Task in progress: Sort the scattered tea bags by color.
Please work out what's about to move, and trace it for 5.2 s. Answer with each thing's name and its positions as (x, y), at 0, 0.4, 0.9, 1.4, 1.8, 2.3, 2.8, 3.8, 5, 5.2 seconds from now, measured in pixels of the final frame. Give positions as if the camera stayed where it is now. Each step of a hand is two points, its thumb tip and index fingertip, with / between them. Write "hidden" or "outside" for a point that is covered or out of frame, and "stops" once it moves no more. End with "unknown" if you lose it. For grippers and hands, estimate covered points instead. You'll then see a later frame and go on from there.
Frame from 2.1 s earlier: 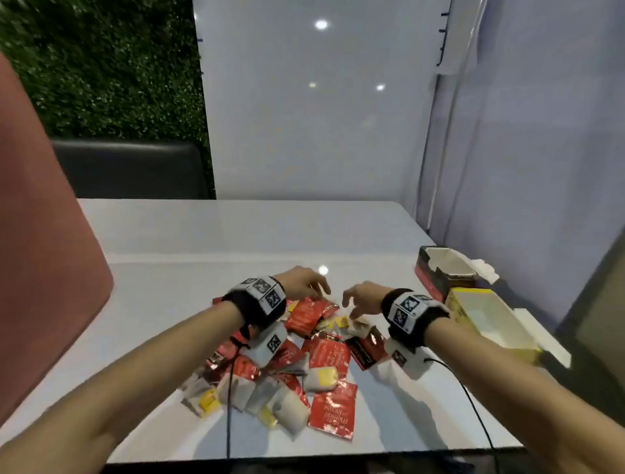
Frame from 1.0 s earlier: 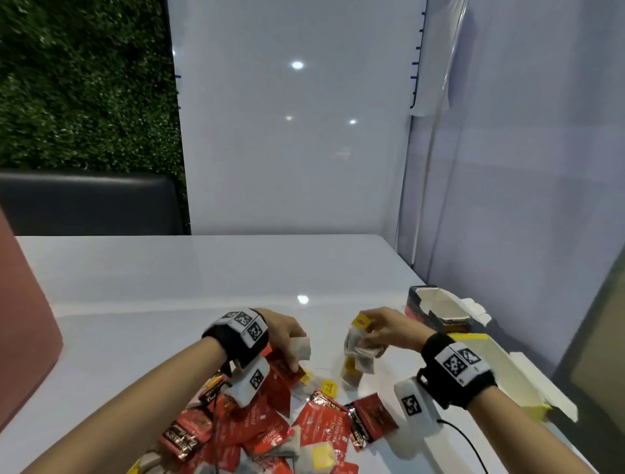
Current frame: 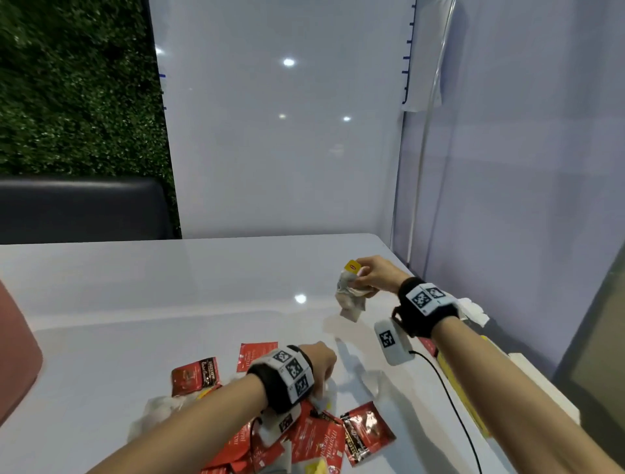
bunch of yellow-tagged tea bags: (350, 291) (334, 322) stops
white tea bags with yellow tags: (320, 399) (310, 366) (331, 284) (301, 316) stops
red tea packet with black band: (366, 431) (366, 431) (366, 431) (367, 398) (315, 429) (310, 433) (306, 365) (211, 322) stops
red tea packets: (278, 400) (278, 400) (278, 400) (278, 400) (278, 403) (246, 330) (170, 329) (184, 329) (184, 329) hidden
left hand: (318, 392)/(323, 372) (313, 360)/(315, 351) (331, 280)/(328, 276) (282, 320)/(282, 311) (288, 407)/(291, 367) (253, 322)/(249, 314) (170, 326)/(158, 310) (198, 371)/(196, 358) unknown
right hand: (351, 283)/(350, 279) (347, 305)/(348, 293) (378, 400)/(368, 378) (375, 408)/(371, 389) (327, 446)/(330, 413) (322, 444)/(319, 423) (315, 369)/(310, 357) (248, 328)/(256, 322) unknown

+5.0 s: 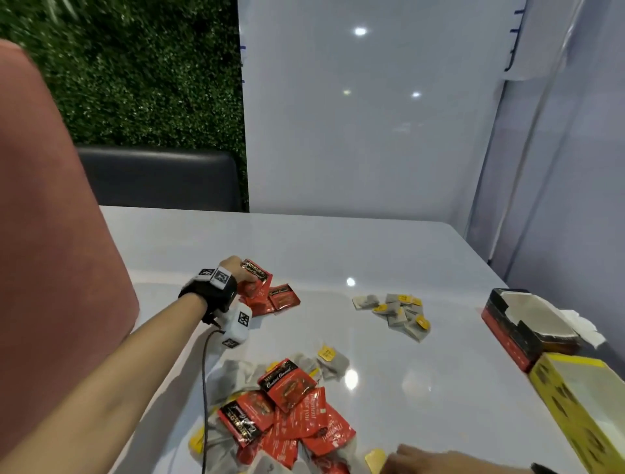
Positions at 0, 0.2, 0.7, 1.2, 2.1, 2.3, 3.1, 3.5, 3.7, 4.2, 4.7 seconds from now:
small bunch of red tea packets: hidden hidden (413, 453) (300, 278) (281, 312) (281, 312) (281, 312) (281, 312) (281, 312) (281, 312) hidden
white tea bag: (234, 376) (234, 376) (234, 376) (234, 376) (215, 338) (259, 300) (376, 322) stops
yellow-tagged tea bag: (331, 361) (331, 361) (331, 361) (331, 361) (328, 362) (357, 369) (442, 302) (405, 315) hidden hidden hidden
yellow-tagged tea bag: hidden hidden hidden (402, 461) (402, 461) (402, 461) (402, 461) (402, 461) (402, 461) (392, 439) (308, 372)
small bunch of red tea packets: (287, 384) (287, 384) (287, 384) (287, 384) (287, 384) (287, 384) (287, 384) (287, 384) (294, 387) (313, 392) (266, 336)

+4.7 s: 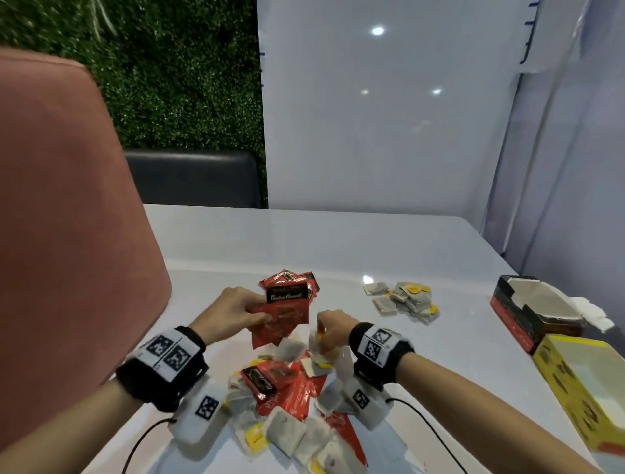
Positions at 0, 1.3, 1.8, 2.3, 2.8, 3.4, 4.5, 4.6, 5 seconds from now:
yellow-tagged tea bag: (319, 347) (394, 280) hidden hidden hidden hidden hidden hidden hidden
small bunch of red tea packets: (281, 311) (296, 287) (296, 287) (296, 287) hidden hidden hidden hidden hidden
few yellow-tagged tea bags: (290, 349) (290, 349) (285, 349) (288, 325) (349, 268) (384, 293) hidden hidden hidden
few yellow-tagged tea bags: hidden (327, 383) (322, 379) (317, 368) (381, 344) (424, 271) (409, 297) hidden hidden
red tea packets with black band: (268, 379) (268, 379) (268, 379) (268, 379) (268, 379) (268, 379) (264, 325) (267, 338) (318, 362)
bunch of plain red tea packets: (296, 393) (296, 393) (296, 393) (296, 393) (296, 393) (296, 393) (308, 375) (310, 370) (346, 328)
left hand: (269, 316)/(275, 310) (268, 311)/(270, 306) (292, 355)/(292, 319) (294, 328)/(295, 314) (352, 270)/(352, 266) (371, 267)/(362, 246) (266, 326)/(271, 319) (268, 342)/(273, 336) (317, 365)/(320, 352)
right hand: (320, 342)/(321, 333) (399, 281)/(407, 272) (349, 410)/(316, 384) (326, 386)/(320, 368) (377, 354)/(381, 343) (426, 278)/(428, 275) (315, 379)/(321, 354) (320, 369)/(322, 349) (347, 341)/(343, 328)

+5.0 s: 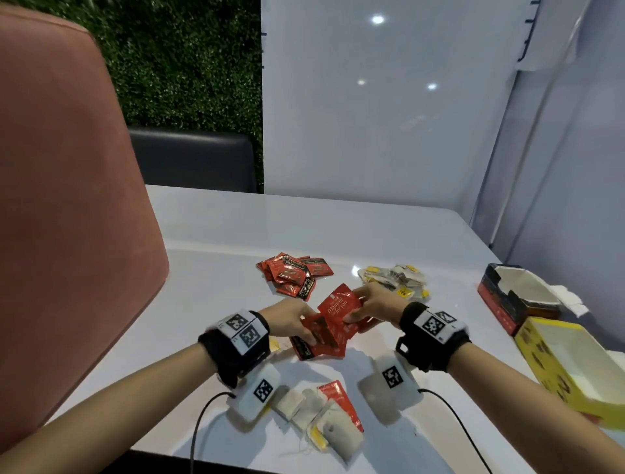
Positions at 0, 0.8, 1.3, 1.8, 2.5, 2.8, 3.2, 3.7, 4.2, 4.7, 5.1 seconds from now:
red tea packets with black band: (316, 338) (284, 267) (290, 273) (290, 273) hidden hidden hidden hidden hidden hidden hidden
bunch of plain red tea packets: (343, 308) (331, 241) (302, 264) (329, 272) (329, 272) (329, 272) hidden hidden hidden hidden hidden
handful of yellow-tagged tea bags: (249, 358) (249, 358) (249, 358) (262, 372) (242, 339) (256, 309) (343, 248) (401, 257) (414, 272) hidden hidden
handful of white tea bags: (320, 418) (320, 418) (320, 418) (313, 423) (342, 337) (408, 268) (403, 290) (411, 286) hidden hidden hidden
plain red tea packet: (342, 402) (342, 402) (342, 402) (342, 402) (342, 402) (342, 402) (342, 402) (336, 389) (430, 344) (389, 268) (368, 265)
left hand: (315, 341)/(317, 330) (285, 259)/(274, 249) (227, 397)/(276, 317) (260, 400)/(279, 348) (247, 343)/(252, 335) (261, 313)/(263, 311) (344, 253)/(347, 252) (399, 265)/(398, 261) (405, 294)/(408, 285) (316, 266)/(308, 237) (323, 286)/(319, 262)
right hand: (345, 319)/(340, 308) (334, 248)/(332, 241) (309, 276)/(298, 252) (327, 431)/(278, 410) (337, 342)/(342, 327) (400, 271)/(406, 261) (406, 278)/(400, 273) (331, 403)/(332, 357) (429, 343)/(423, 334) (395, 276)/(393, 269) (375, 272)/(377, 263)

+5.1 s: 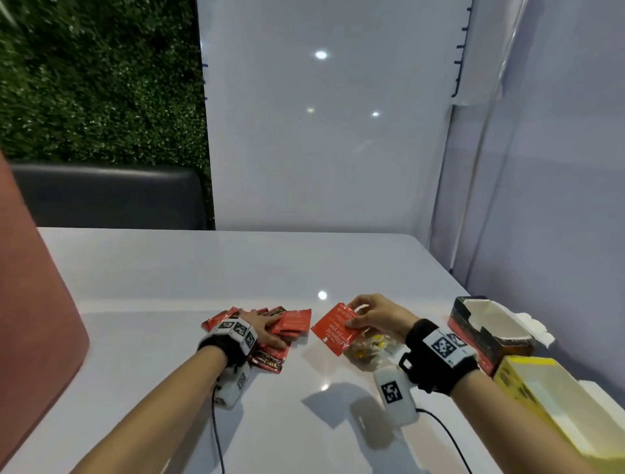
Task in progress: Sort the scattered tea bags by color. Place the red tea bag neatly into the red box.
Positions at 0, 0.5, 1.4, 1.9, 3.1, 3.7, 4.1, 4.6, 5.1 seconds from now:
plain red tea packet: (337, 327) (271, 389) hidden hidden hidden hidden hidden hidden hidden
pile of red tea packets: (269, 337) (227, 421) outside outside outside stops
stack of red tea packets: hidden hidden hidden hidden (305, 420) (320, 440) (285, 450) (183, 434) outside
left hand: (287, 342)/(281, 311) (249, 395)/(242, 349) outside/(252, 405) (261, 471)/(263, 403) (293, 377)/(312, 394) outside/(277, 451) (285, 419)/(270, 366) (206, 418)/(238, 402) (176, 434)/(226, 457)
right hand: (344, 324)/(345, 314) (279, 370)/(282, 355) outside/(269, 416) outside/(281, 383) (313, 394)/(301, 357) (306, 431)/(299, 403) (276, 434)/(284, 423) (273, 379)/(293, 359) (318, 395)/(314, 387)

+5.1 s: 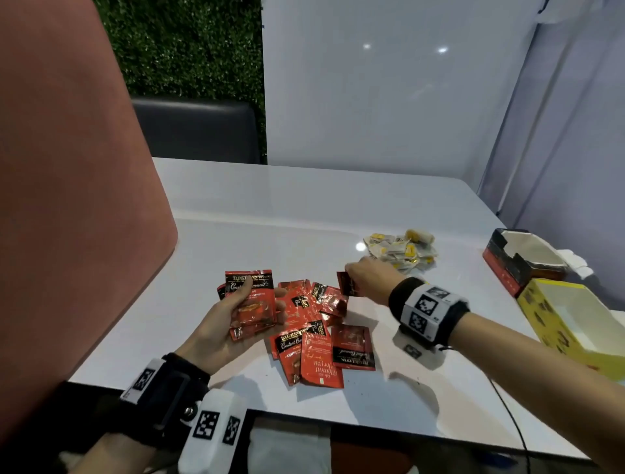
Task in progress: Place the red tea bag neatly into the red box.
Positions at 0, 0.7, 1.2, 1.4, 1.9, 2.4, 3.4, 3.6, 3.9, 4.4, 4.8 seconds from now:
red and black tea box: (524, 259) (524, 259) (524, 259) (524, 259) (524, 259) (509, 256) (414, 327) (414, 327) (414, 327) (410, 333) (407, 335)
stack of red tea packets: (250, 303) (266, 312) (295, 308) (297, 324) (303, 319) (245, 297) (388, 277) (404, 268) (420, 292) (385, 309) (393, 303)
left hand: (252, 276)/(286, 296) (266, 293)/(296, 306) (306, 289)/(324, 289) (309, 306)/(322, 304) (322, 318)/(332, 318) (260, 286)/(282, 288) (396, 285)/(396, 268) (414, 277)/(398, 237) (400, 336)/(362, 244) (375, 329)/(372, 247) (374, 329)/(377, 247)
right hand: (355, 282)/(351, 278) (346, 303)/(342, 286) (304, 295)/(304, 260) (301, 353)/(267, 272) (324, 315)/(316, 257) (532, 257)/(529, 254) (413, 292)/(407, 246) (404, 275)/(392, 248) (425, 287)/(403, 267) (397, 319)/(374, 312) (403, 319)/(384, 314)

